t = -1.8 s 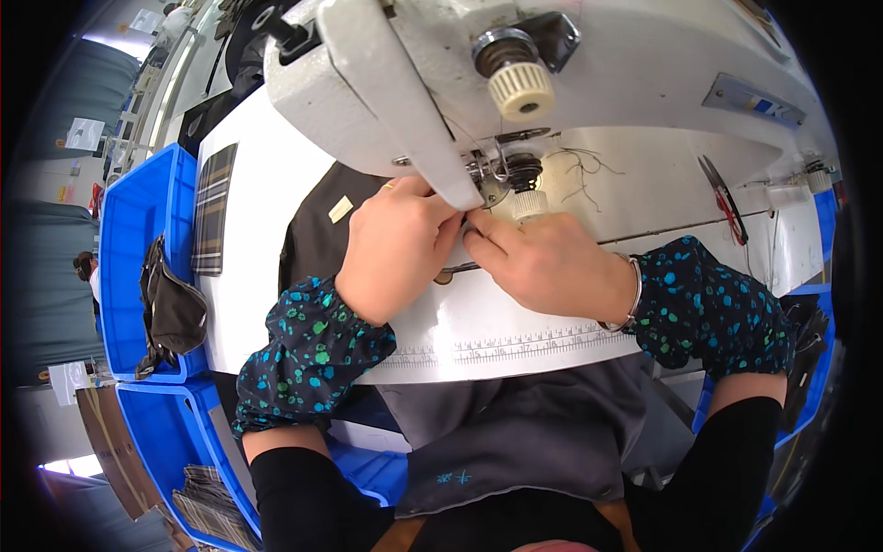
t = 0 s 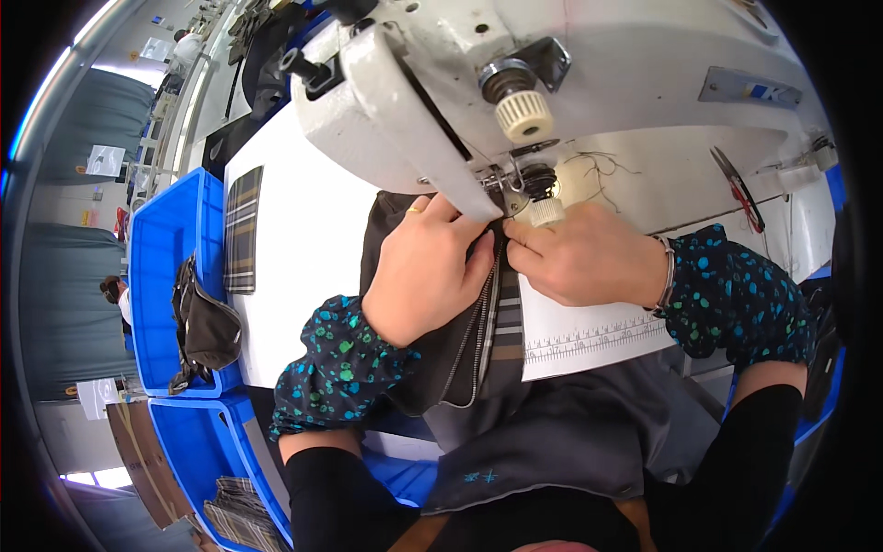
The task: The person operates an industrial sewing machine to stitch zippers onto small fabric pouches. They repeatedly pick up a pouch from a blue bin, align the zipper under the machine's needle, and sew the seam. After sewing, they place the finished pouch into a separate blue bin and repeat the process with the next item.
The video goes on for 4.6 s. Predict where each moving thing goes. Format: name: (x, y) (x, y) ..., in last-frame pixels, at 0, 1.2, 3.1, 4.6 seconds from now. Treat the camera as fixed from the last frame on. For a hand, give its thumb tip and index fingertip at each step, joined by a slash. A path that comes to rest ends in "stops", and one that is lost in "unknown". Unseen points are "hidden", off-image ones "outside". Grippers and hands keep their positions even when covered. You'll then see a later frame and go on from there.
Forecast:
dark brown zippered pouch with plaid panel: (448, 324) (444, 286) (440, 270) (428, 247)
left hand: (484, 239)/(477, 227) (479, 310)/(510, 283) (348, 200)/(348, 199) (498, 310)/(510, 285)
right hand: (535, 264)/(538, 255) (552, 360)/(563, 350) (511, 304)/(513, 294) (540, 343)/(527, 310)

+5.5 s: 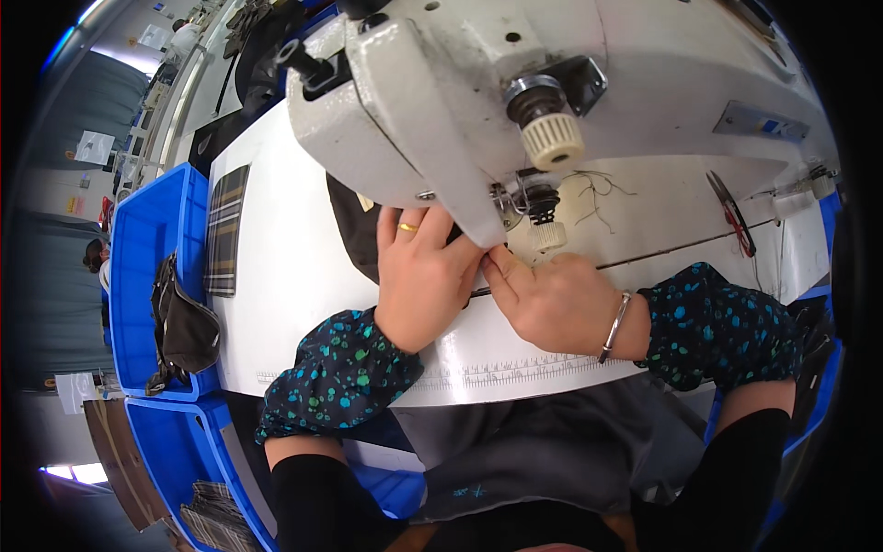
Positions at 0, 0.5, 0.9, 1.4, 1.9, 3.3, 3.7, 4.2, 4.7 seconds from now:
dark brown zippered pouch with plaid panel: (379, 221) (385, 228) (387, 225) (390, 225) (373, 234) (373, 258) (377, 264) stops
left hand: (470, 245)/(481, 232) (464, 276)/(480, 252) (468, 275)/(485, 251) (462, 268)/(484, 244) (464, 252)/(468, 234) (473, 263)/(480, 249) (475, 266)/(488, 235) (454, 287)/(480, 254) (473, 284)/(490, 241)
right hand: (513, 296)/(501, 263) (507, 308)/(498, 285) (513, 308)/(497, 283) (512, 307)/(496, 280) (508, 278)/(510, 272) (499, 306)/(493, 283) (512, 303)/(496, 278) (513, 293)/(515, 278) (512, 320)/(515, 300)

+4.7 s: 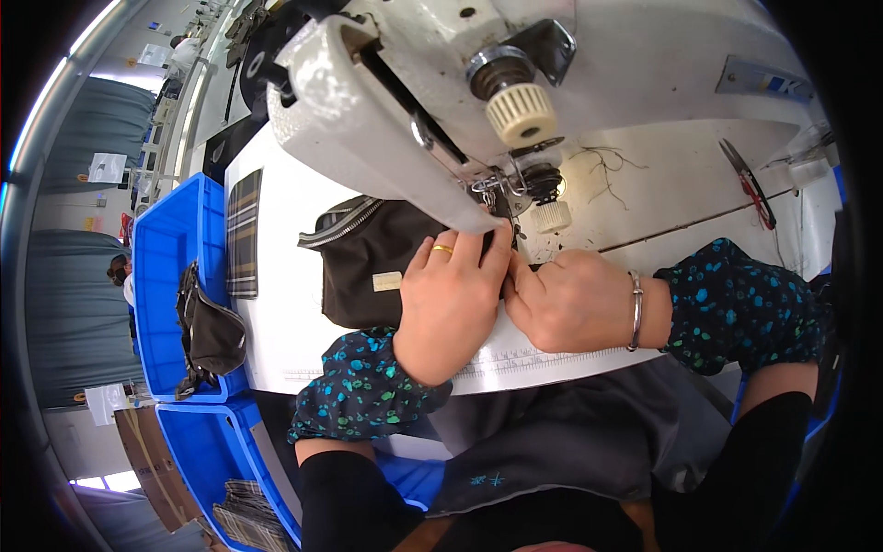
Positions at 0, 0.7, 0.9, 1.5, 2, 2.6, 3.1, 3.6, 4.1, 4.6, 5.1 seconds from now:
dark brown zippered pouch with plaid panel: (389, 259) (384, 252) (386, 255) (377, 239) (374, 235) (370, 226) (368, 223) (443, 312) (455, 315) (460, 315) (457, 300)
left hand: (489, 270)/(503, 226) (460, 280)/(485, 246) (484, 277)/(498, 244) (485, 243)/(498, 214) (473, 233)/(484, 224) (473, 224)/(492, 199) (463, 223)/(487, 192) (482, 231)/(492, 215) (457, 246)/(477, 214) (502, 267)/(504, 234) (472, 238)/(455, 214)
right hand: (531, 305)/(532, 284) (535, 295)/(523, 264) (536, 315)/(525, 282) (530, 272)/(510, 244) (536, 275)/(521, 245) (538, 271)/(516, 242) (536, 272)/(516, 242) (522, 289)/(514, 268) (518, 322)/(517, 299) (543, 322)/(545, 303) (537, 315)/(524, 292)

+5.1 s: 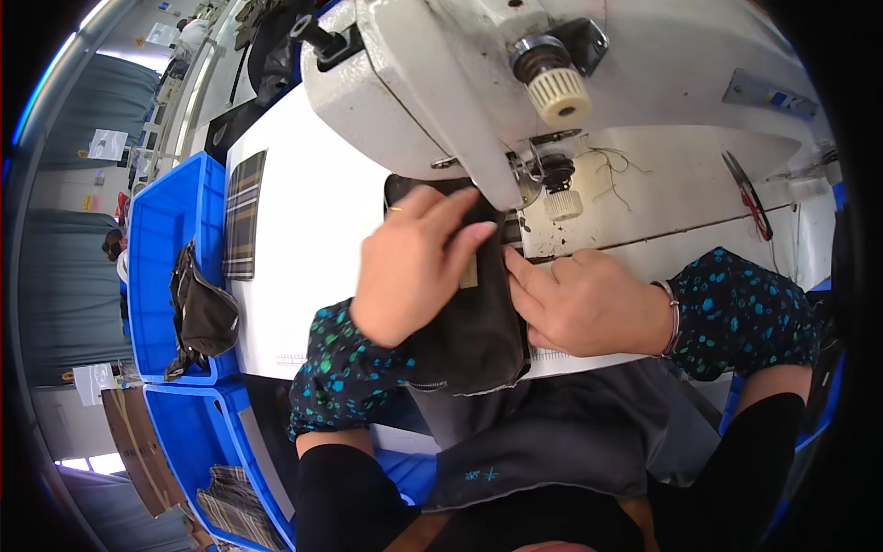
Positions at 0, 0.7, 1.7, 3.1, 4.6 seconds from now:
dark brown zippered pouch with plaid panel: (462, 287) (453, 274) (444, 239) (444, 216) (390, 185)
left hand: (482, 227)/(466, 203) (465, 330)/(473, 282) (504, 277)/(520, 240) (479, 279)/(502, 253) (453, 215)/(457, 209)
right hand: (539, 308)/(528, 284) (540, 345)/(537, 332) (551, 312)/(549, 285) (545, 286)/(552, 285) (525, 239)/(538, 233)

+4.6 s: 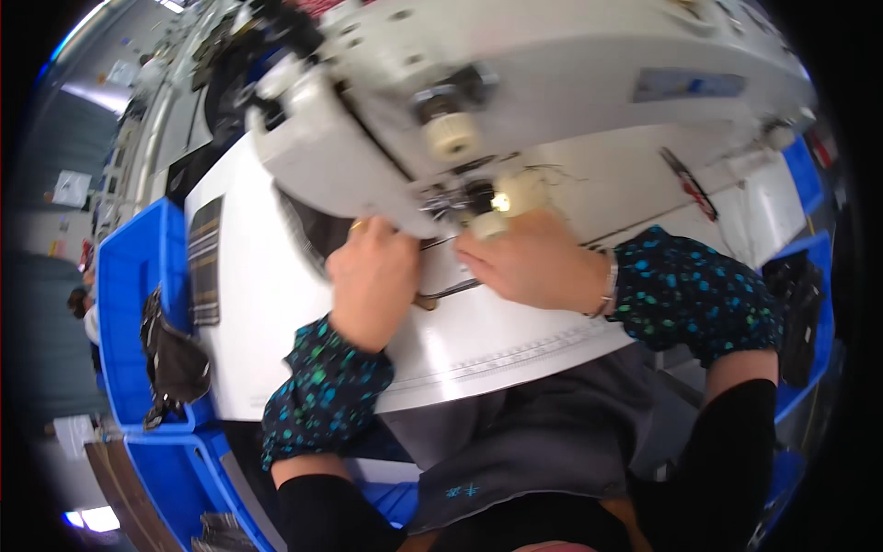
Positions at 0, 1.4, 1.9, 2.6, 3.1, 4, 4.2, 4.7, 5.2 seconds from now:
dark brown zippered pouch with plaid panel: (338, 228) (802, 331) hidden hidden hidden hidden hidden hidden hidden
plaid fabric panel: (206, 262) (206, 262) (206, 262) (211, 249) (321, 303) (376, 313) (379, 312) (371, 323) (371, 323)
dark brown zippered pouch: (178, 362) (178, 362) (178, 362) (178, 362) (178, 362) (145, 365) (235, 429) (442, 450) (460, 478)
left hand: (400, 249)/(403, 243) (372, 324)/(366, 303) (340, 303)/(327, 282) (217, 280)/(219, 285) (358, 281)/(359, 281) (146, 386)/(134, 368) (202, 450)/(181, 415) (386, 448)/(422, 426) (433, 510)/(435, 497)
right hand: (469, 264)/(481, 256) (743, 329)/(770, 293) (762, 325)/(766, 307) (771, 293)/(772, 276) (557, 354)/(537, 332) (470, 333)/(437, 300) (468, 351)/(442, 308) (472, 443)/(478, 434) (489, 492)/(488, 481)

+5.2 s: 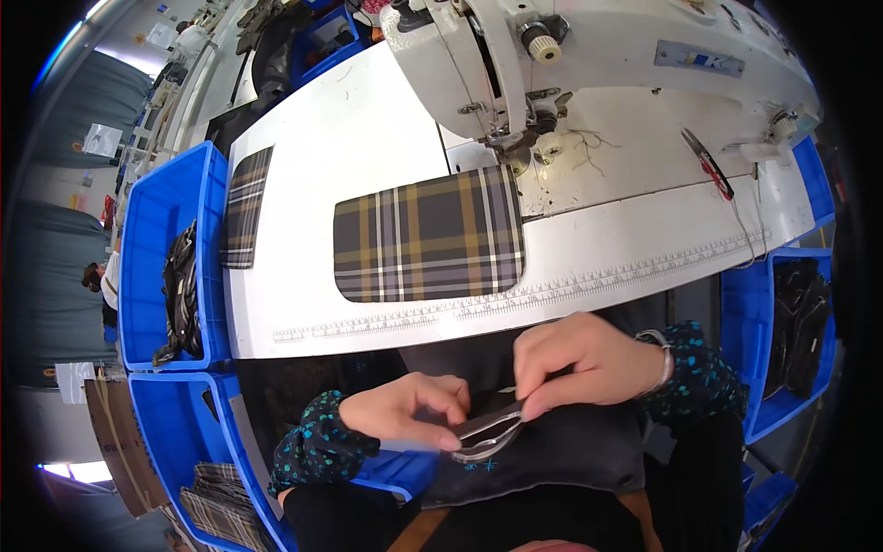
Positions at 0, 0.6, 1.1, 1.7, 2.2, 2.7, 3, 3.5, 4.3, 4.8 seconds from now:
dark brown zippered pouch: (486, 421) (401, 236) (416, 240) (418, 254) (419, 257) (419, 252) (419, 251) (417, 254) (421, 229) (419, 220)
left hand: (455, 453)/(457, 441) (289, 320)/(285, 294) (473, 204)/(466, 187) (479, 200)/(468, 188) (484, 200)/(474, 193) (481, 195)/(470, 188) (481, 195)/(469, 189) (481, 195)/(470, 190) (488, 158)/(482, 153) (472, 161)/(470, 153)
right hand: (525, 419)/(523, 409) (530, 267)/(518, 255) (515, 276)/(500, 263) (523, 276)/(509, 258) (519, 271)/(510, 248) (519, 265)/(509, 242) (520, 264)/(508, 241) (522, 262)/(514, 240) (529, 229)/(521, 211) (529, 220)/(515, 200)

